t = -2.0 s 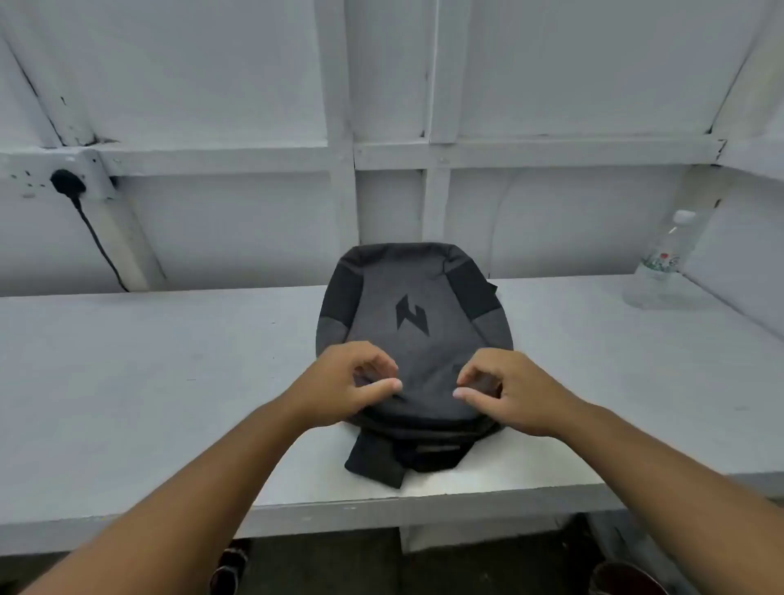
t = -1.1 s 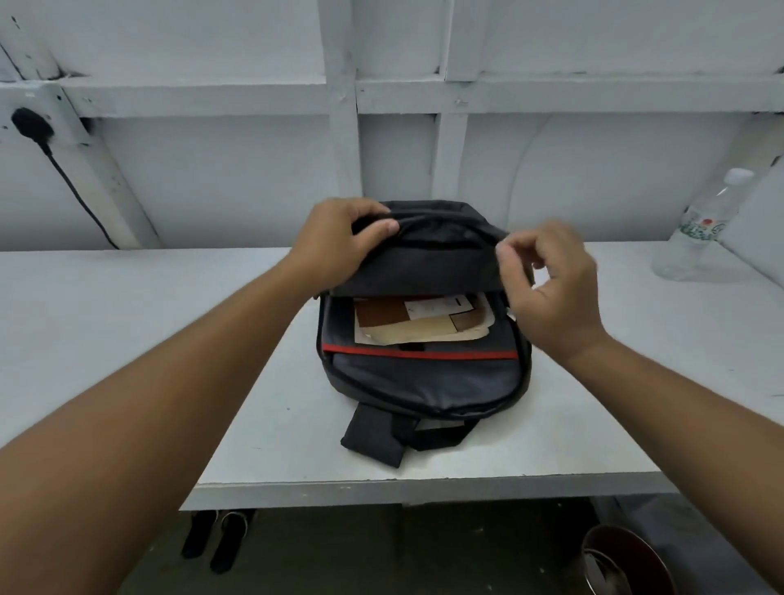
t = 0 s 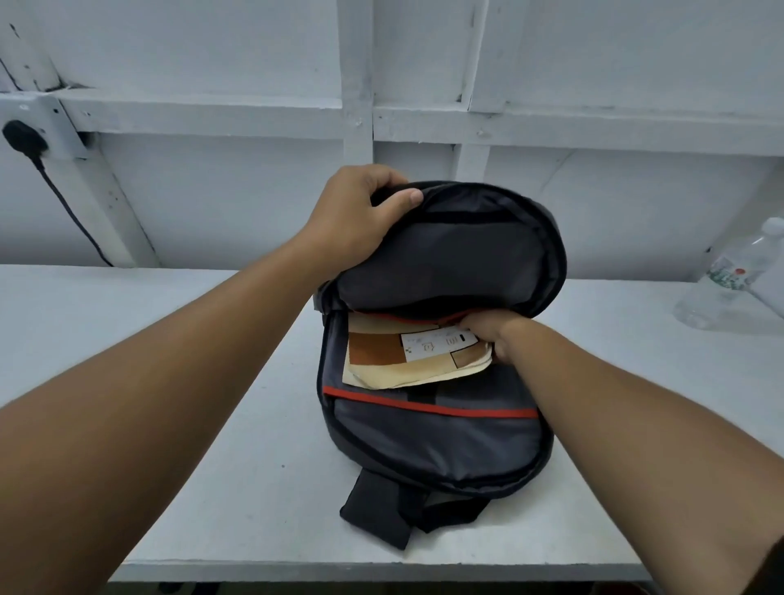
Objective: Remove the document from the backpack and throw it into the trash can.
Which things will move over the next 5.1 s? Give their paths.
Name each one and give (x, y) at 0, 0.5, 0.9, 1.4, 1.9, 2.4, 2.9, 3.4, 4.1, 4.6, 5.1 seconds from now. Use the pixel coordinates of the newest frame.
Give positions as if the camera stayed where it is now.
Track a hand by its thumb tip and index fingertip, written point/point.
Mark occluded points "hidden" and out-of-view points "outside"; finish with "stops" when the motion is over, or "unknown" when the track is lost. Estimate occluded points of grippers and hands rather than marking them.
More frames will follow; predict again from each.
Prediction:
dark gray backpack: (437, 337) (434, 331) (442, 323) (430, 316) (397, 337) stops
beige food-print document: (416, 347) (431, 357) (432, 395) (450, 544) outside outside outside outside outside outside outside
left hand: (415, 189)/(414, 196) (408, 189)/(409, 196) (405, 192)/(407, 197) (406, 299)/(405, 291) (364, 384)/(358, 361) (466, 571)/(453, 532) (665, 557)/(664, 541) outside outside (645, 576)/(654, 582) outside/(614, 592)
right hand: (460, 332)/(454, 334) (477, 372)/(477, 376) (487, 423)/(484, 424) (531, 556)/(517, 543) outside outside outside outside outside outside outside

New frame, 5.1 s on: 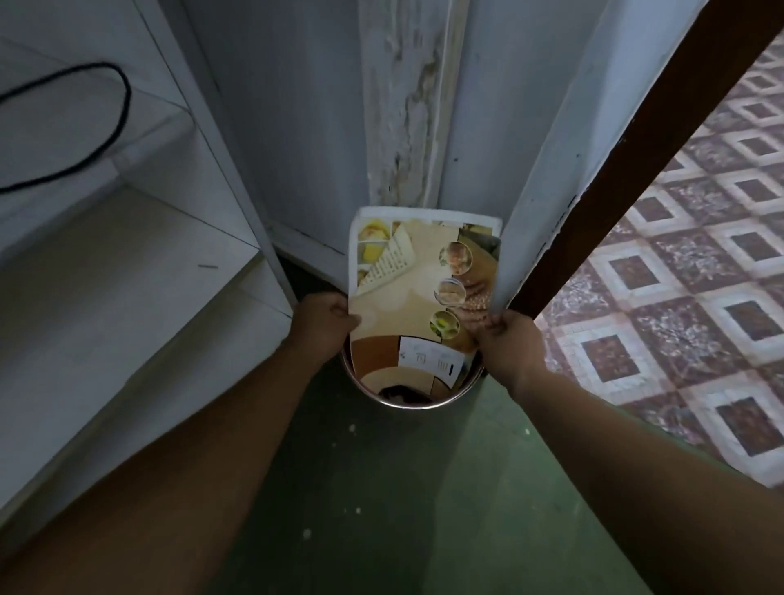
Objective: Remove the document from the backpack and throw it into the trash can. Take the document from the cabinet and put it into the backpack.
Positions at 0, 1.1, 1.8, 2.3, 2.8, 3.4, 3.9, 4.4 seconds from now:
beige food-print document: (419, 301) (643, 212) (643, 212) (643, 212) hidden hidden hidden hidden

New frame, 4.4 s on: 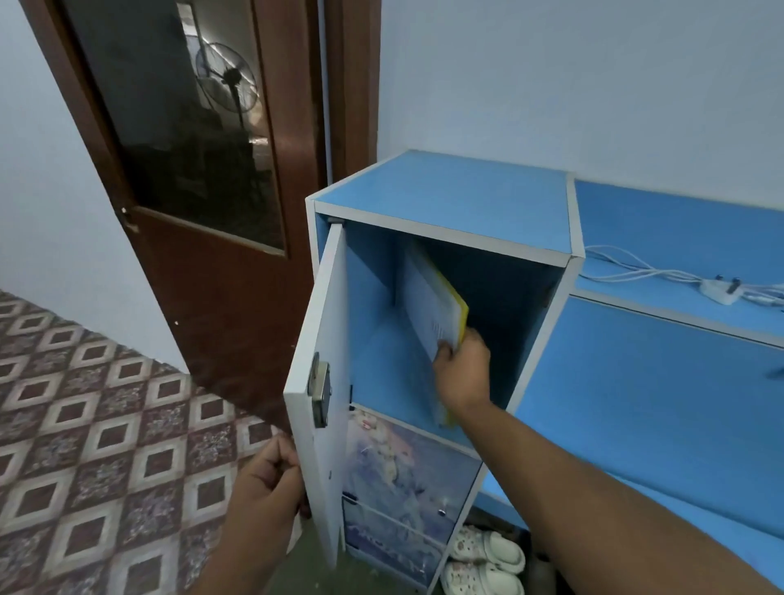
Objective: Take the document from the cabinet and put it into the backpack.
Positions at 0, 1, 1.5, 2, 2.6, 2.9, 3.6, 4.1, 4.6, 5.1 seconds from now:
cabinet door with Elsa picture: (321, 380) (411, 346) (404, 330) (404, 330) (404, 330) (404, 330) hidden hidden hidden hidden
document in clear and yellow folder: (434, 319) (747, 468) outside (765, 480) outside outside hidden hidden hidden hidden
left hand: (312, 462)/(310, 466) (477, 401)/(469, 419) (634, 452)/(592, 405) (714, 465)/(656, 432) outside outside outside unknown
right hand: (447, 343)/(448, 342) (754, 369)/(735, 374) (765, 410)/(749, 387) outside outside outside unknown

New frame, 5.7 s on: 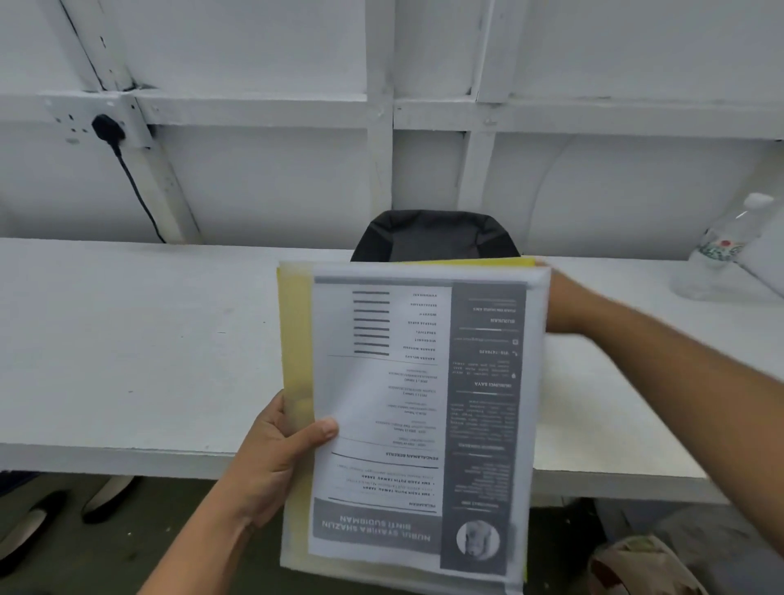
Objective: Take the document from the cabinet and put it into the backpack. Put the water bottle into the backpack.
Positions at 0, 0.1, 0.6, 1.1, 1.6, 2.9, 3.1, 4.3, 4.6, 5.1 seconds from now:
dark gray backpack: (435, 239) (442, 247) (444, 276) (441, 297) (438, 299) stops
document in clear and yellow folder: (413, 420) (416, 429) (430, 390) (438, 354) (439, 341) hidden hidden hidden hidden hidden
clear water bottle: (719, 248) (719, 248) (719, 248) (719, 248) (719, 248) (719, 248) (719, 248) (719, 248) (719, 248) (738, 236)
left hand: (347, 431)/(337, 394) (356, 428)/(343, 397) (388, 359)/(377, 364) (427, 349)/(406, 302) (447, 395)/(455, 363) (430, 365)/(421, 328) (428, 286)/(417, 247) (715, 271)/(708, 252) (726, 271)/(700, 243) (737, 260)/(732, 239)
right hand: (491, 311)/(496, 312) (493, 240)/(479, 236) (487, 191)/(474, 196) (492, 216)/(478, 217) (488, 231)/(474, 231) (469, 379)/(470, 338) (455, 288)/(472, 245) (782, 265)/outside (752, 238)/(779, 213) (750, 219)/(755, 202)

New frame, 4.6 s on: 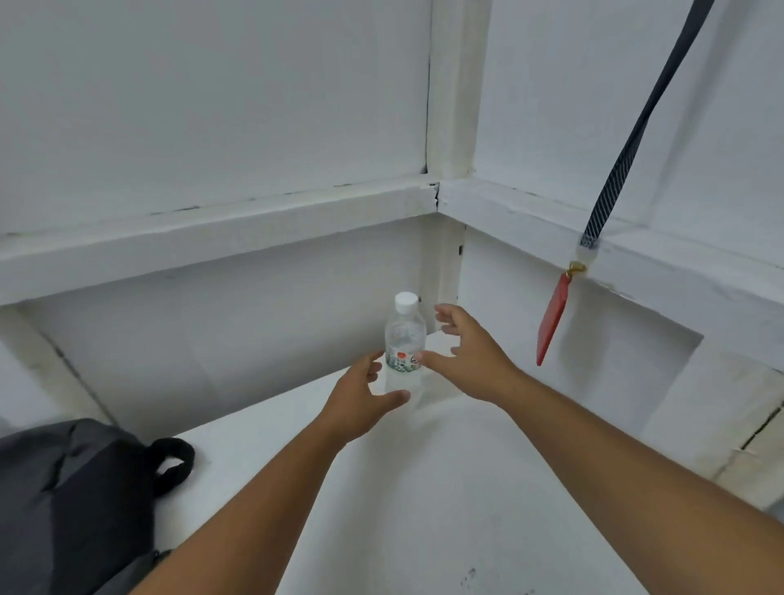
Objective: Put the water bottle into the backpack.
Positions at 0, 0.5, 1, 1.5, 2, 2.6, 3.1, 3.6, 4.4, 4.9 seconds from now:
dark gray backpack: (67, 515) (67, 515) (67, 515) (67, 515) (67, 515) (29, 578) (5, 593) (36, 593) outside (65, 567)
clear water bottle: (404, 352) (400, 355) (275, 475) hidden hidden hidden outside outside outside hidden
left hand: (411, 395)/(385, 353) (410, 385)/(404, 352) (301, 519)/(295, 463) unknown
right hand: (413, 355)/(434, 307) (395, 341)/(400, 309) (255, 466)/(264, 405) unknown

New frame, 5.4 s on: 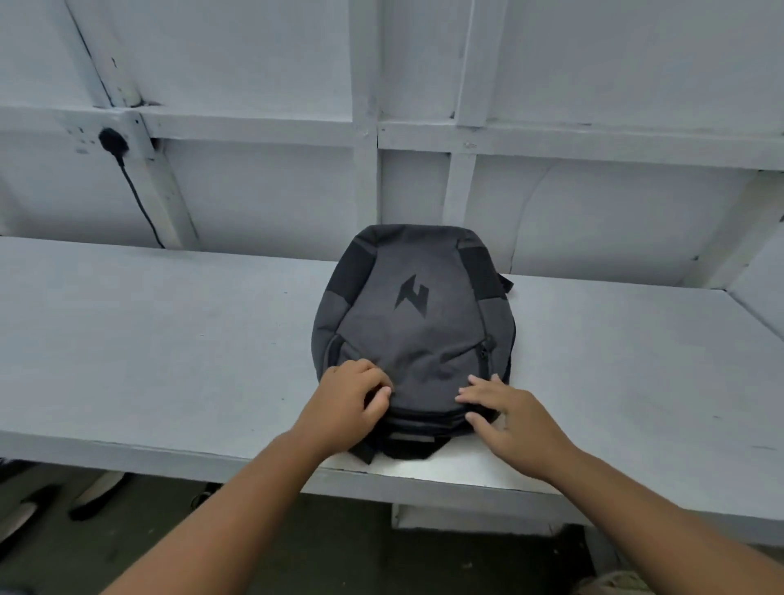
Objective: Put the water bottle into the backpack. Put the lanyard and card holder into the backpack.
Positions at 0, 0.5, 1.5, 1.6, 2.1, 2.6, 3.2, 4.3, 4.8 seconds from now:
dark gray backpack: (414, 331) (432, 305) stops
lanyard with red card holder: outside outside outside outside outside outside outside (492, 312) (453, 337)
left hand: (389, 386)/(393, 389) (393, 324)/(395, 315) outside outside outside outside outside (556, 135)/(563, 149) (439, 240)/(435, 253)
right hand: (472, 413)/(456, 397) (454, 329)/(448, 310) outside outside outside outside outside (536, 280)/(513, 277) (436, 287)/(439, 273)

